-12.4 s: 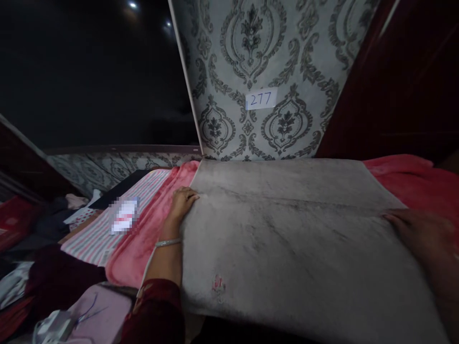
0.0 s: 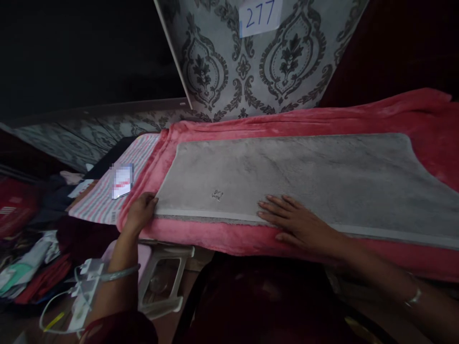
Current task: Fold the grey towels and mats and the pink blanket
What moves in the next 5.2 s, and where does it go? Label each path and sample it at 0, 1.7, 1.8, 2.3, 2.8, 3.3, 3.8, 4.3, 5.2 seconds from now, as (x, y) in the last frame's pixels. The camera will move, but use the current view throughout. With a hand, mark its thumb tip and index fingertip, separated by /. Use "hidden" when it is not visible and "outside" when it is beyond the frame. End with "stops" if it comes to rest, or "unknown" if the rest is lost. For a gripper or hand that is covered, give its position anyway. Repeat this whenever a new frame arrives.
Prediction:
grey towel: (290, 180) hidden (279, 180) (284, 179) (278, 177) (278, 177) (278, 178) (284, 178) (292, 178)
right hand: (273, 237)/(257, 216) (197, 235)/(179, 214) (197, 235)/(178, 213) (198, 237)/(182, 216) (199, 232)/(184, 218) (197, 222)/(186, 218) (183, 231)/(171, 217) (174, 229)/(161, 214) (239, 192)/(231, 189)

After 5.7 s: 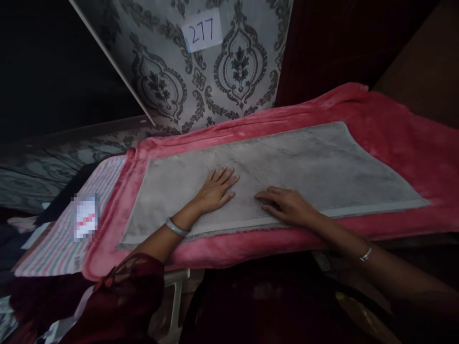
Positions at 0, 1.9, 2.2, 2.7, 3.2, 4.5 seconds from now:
grey towel: (255, 179) (214, 177) (217, 176) (220, 172) (220, 176) (221, 186)
left hand: (233, 196)/(239, 179) (293, 198)/(307, 181) (354, 196)/(373, 186) (380, 204)/(399, 190) (383, 202)/(405, 187) (283, 150)/(276, 136)
right hand: (263, 208)/(253, 200) (336, 117)/(343, 120) (335, 119)/(347, 119) (331, 117)/(343, 119) (328, 123)/(334, 122) (322, 119)/(325, 122)

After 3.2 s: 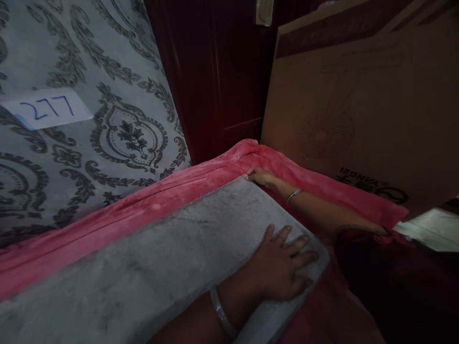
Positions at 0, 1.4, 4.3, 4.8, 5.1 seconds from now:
grey towel: (136, 287) (145, 297) (149, 294) (159, 292) (170, 285)
left hand: (315, 286)/(321, 255) (207, 229)/(198, 210) unknown
right hand: (244, 180)/(248, 178) (239, 176)/(242, 177) (279, 210)/(282, 212) (296, 223)/(299, 223) (297, 226)/(300, 225)

